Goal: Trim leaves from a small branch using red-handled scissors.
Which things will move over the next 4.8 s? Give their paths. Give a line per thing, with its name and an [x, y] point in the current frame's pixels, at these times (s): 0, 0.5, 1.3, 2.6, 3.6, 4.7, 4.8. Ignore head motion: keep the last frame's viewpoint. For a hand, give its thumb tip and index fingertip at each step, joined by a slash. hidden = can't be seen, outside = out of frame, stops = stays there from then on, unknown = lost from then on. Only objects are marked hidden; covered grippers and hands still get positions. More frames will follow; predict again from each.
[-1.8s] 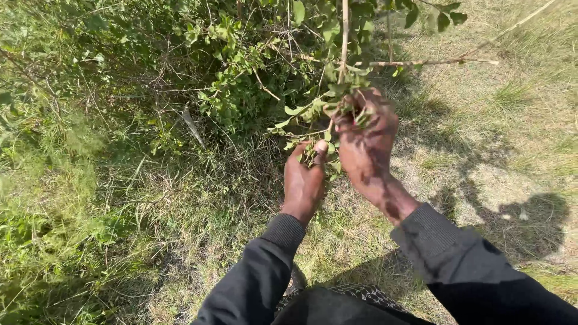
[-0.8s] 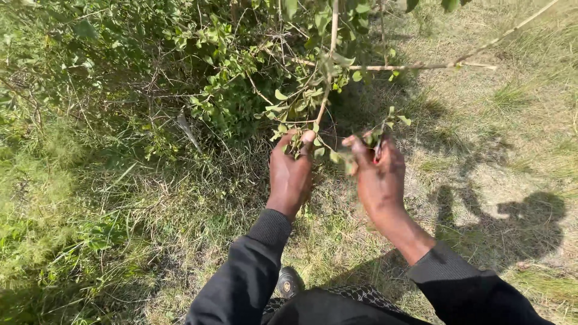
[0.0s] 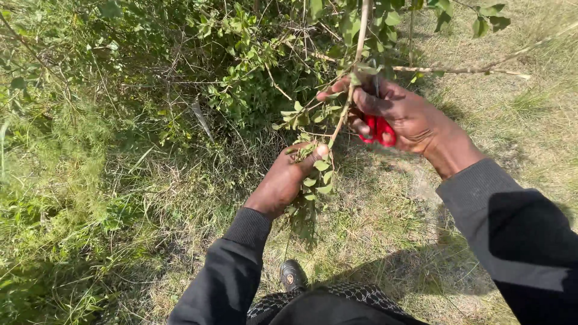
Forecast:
red-handled scissors: [377, 117] [375, 85] [370, 78] [377, 89] hidden [393, 50] [389, 66]
thin pale leafy branch: [353, 81] [342, 76] [368, 71] [332, 68] [340, 68] [352, 70] [352, 68]
bunch of leafy sprigs: [307, 185] [293, 163] [318, 184] [287, 169] [294, 181] [318, 180] [317, 180]
left hand: [322, 152]/[326, 148] [299, 158]/[287, 140] [337, 136]/[339, 142] [299, 141]/[287, 132] [313, 140]/[316, 148] [329, 142]/[320, 138] [328, 140]/[328, 140]
right hand: [363, 85]/[340, 79] [338, 101]/[357, 98] [391, 64]/[379, 52] [338, 80]/[333, 79] [350, 46]/[358, 17] [362, 28]/[365, 32] [363, 37]/[367, 32]

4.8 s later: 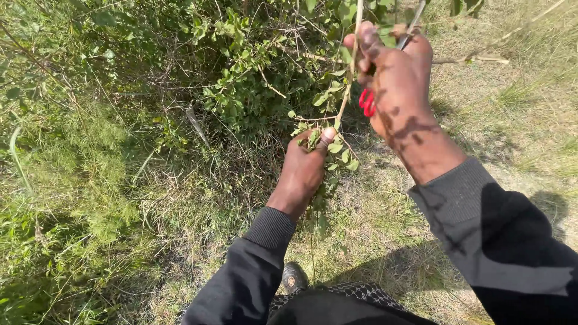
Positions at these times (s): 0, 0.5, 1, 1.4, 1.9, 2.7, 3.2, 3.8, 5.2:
red-handled scissors: [390, 60] [378, 100] [402, 89] [380, 87] [381, 88] [369, 100] [382, 129] [354, 130] [359, 96]
thin pale leafy branch: [352, 63] [350, 63] [351, 67] [352, 69] [355, 78] [344, 71] [343, 66] [354, 64] [351, 59]
bunch of leafy sprigs: [321, 176] [319, 176] [317, 180] [319, 182] [305, 181] [299, 168] [298, 159] [305, 171] [293, 168]
left hand: [331, 135]/[329, 136] [327, 131]/[328, 134] [328, 133]/[330, 141] [327, 131]/[331, 137] [316, 152]/[314, 140] [306, 142]/[286, 130] [306, 147]/[288, 126] [325, 139]/[307, 132] [318, 126]/[319, 136]
right hand: [364, 32]/[367, 27] [389, 80]/[382, 80] [397, 98]/[389, 101] [353, 96]/[354, 81] [357, 91]/[356, 94] [335, 107]/[343, 94] [348, 142]/[356, 130] [339, 137]/[340, 124] [330, 120]/[337, 112]

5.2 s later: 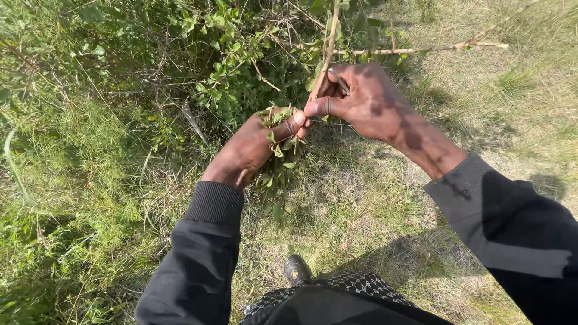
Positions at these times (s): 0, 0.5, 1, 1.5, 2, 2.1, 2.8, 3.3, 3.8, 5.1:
red-handled scissors: [341, 84] [384, 111] [348, 77] [393, 40] [370, 43] [384, 39] [342, 51] [355, 53] [337, 88] [345, 130]
thin pale leafy branch: [331, 47] [320, 43] [329, 52] [320, 60] [305, 49] [308, 49] [313, 55] [316, 53] [321, 58] [319, 78]
bunch of leafy sprigs: [280, 162] [282, 158] [291, 171] [273, 177] [271, 164] [276, 167] [267, 170] [276, 176] [296, 182] [281, 169]
left hand: [303, 118]/[305, 129] [295, 107]/[299, 121] [304, 123]/[313, 129] [283, 138]/[291, 137] [281, 122]/[291, 121] [286, 125]/[293, 122] [286, 133]/[291, 138] [288, 136]/[298, 141] [302, 124]/[321, 133] [290, 158]/[286, 146]
right hand: [314, 111]/[321, 102] [345, 93]/[356, 105] [332, 36]/[318, 23] [365, 30]/[361, 20] [336, 54]/[339, 45] [339, 35]/[350, 21] [301, 73]/[326, 80] [312, 67]/[332, 82] [325, 44]/[307, 25] [315, 111]/[305, 112]

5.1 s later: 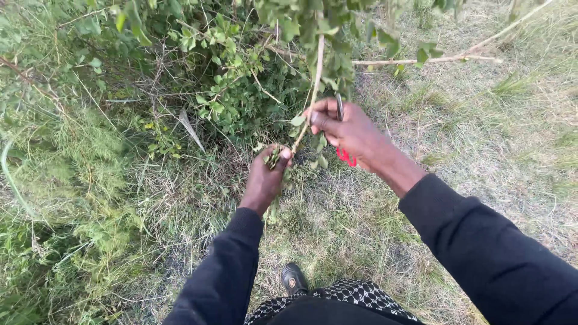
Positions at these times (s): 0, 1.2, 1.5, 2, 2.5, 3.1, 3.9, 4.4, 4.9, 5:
red-handled scissors: [343, 135] [363, 117] [370, 121] [366, 120] [362, 100] [374, 96] [391, 90] [381, 108] stops
thin pale leafy branch: [317, 81] [337, 76] [339, 78] [334, 77] [335, 77] [326, 82] [361, 75] [352, 81] stops
bunch of leafy sprigs: [275, 172] [299, 137] [300, 139] [300, 142] [229, 110] [263, 164] [293, 203] [290, 197] [296, 131] [306, 122]
left hand: [285, 160]/[281, 148] [318, 99]/[315, 94] [324, 106]/[321, 104] [321, 100]/[306, 92] [312, 128]/[311, 101] [319, 114]/[305, 129] [299, 160]/[306, 173] [285, 133]/[282, 154] [319, 78]/[320, 64] [332, 65]/[335, 54]
right hand: [313, 116]/[303, 116] [330, 96]/[327, 98] [334, 94]/[341, 98] [331, 93]/[334, 100] [333, 97]/[339, 103] [333, 115]/[336, 122] [358, 70]/[364, 78] [351, 80]/[355, 92] [353, 74]/[356, 87] [354, 73]/[356, 86]

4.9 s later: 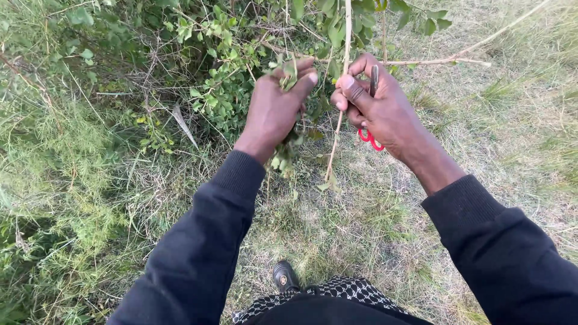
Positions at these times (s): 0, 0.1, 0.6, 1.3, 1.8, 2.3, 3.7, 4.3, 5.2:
red-handled scissors: [372, 108] [372, 108] [381, 76] [365, 86] [333, 103] [335, 93] [321, 114] [327, 70] [342, 48]
thin pale leafy branch: [344, 83] [344, 83] [347, 83] [326, 72] [315, 70] [311, 68] [300, 69] [314, 89] [326, 80]
bunch of leafy sprigs: [289, 131] [299, 122] [287, 138] [297, 97] [285, 118] [282, 119] [270, 123] [275, 149] [275, 160]
left hand: [311, 79]/[312, 66] [324, 67]/[327, 57] [305, 75]/[308, 85] [313, 81]/[299, 90] [298, 103]/[297, 106] [294, 104]/[292, 108] [279, 108]/[277, 111] [261, 98]/[269, 103] [305, 151]/[307, 143]
right hand: [344, 75]/[346, 88] [344, 74]/[346, 87] [345, 62]/[349, 70] [325, 49]/[329, 63] [334, 96]/[333, 80] [330, 100]/[319, 90] [323, 142]/[317, 128] [309, 96]/[317, 77] [321, 72]/[328, 59]

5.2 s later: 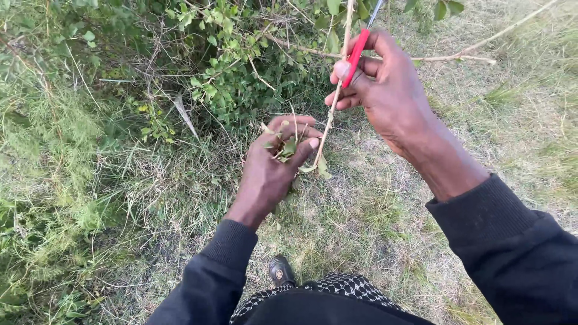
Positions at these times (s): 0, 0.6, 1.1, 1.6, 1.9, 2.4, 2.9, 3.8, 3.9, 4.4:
red-handled scissors: [362, 41] [345, 57] [329, 94] [328, 87] [347, 79] [337, 92] [335, 85] [353, 57] [349, 61] [333, 91]
thin pale leafy branch: [342, 74] [334, 77] [326, 77] [326, 74] [346, 72] [336, 77] [336, 72] [340, 76] [336, 76] [326, 89]
bunch of leafy sprigs: [285, 153] [299, 147] [277, 173] [271, 177] [262, 174] [278, 194] [246, 187] [295, 190] [295, 199] [281, 196]
left hand: [316, 146]/[319, 138] [316, 148]/[309, 166] [323, 155]/[309, 168] [291, 177]/[284, 191] [273, 171]/[266, 183] [305, 170]/[299, 183] [307, 172]/[302, 150] [314, 161]/[320, 156] [310, 164]/[320, 162] [308, 169]/[314, 183]
right hand: [339, 65]/[346, 52] [328, 89]/[339, 64] [333, 109]/[331, 90] [341, 107]/[335, 92] [361, 102]/[350, 84] [341, 109]/[337, 93] [334, 106]/[337, 88] [334, 90]/[338, 64] [333, 90]/[336, 68] [350, 118]/[327, 92]

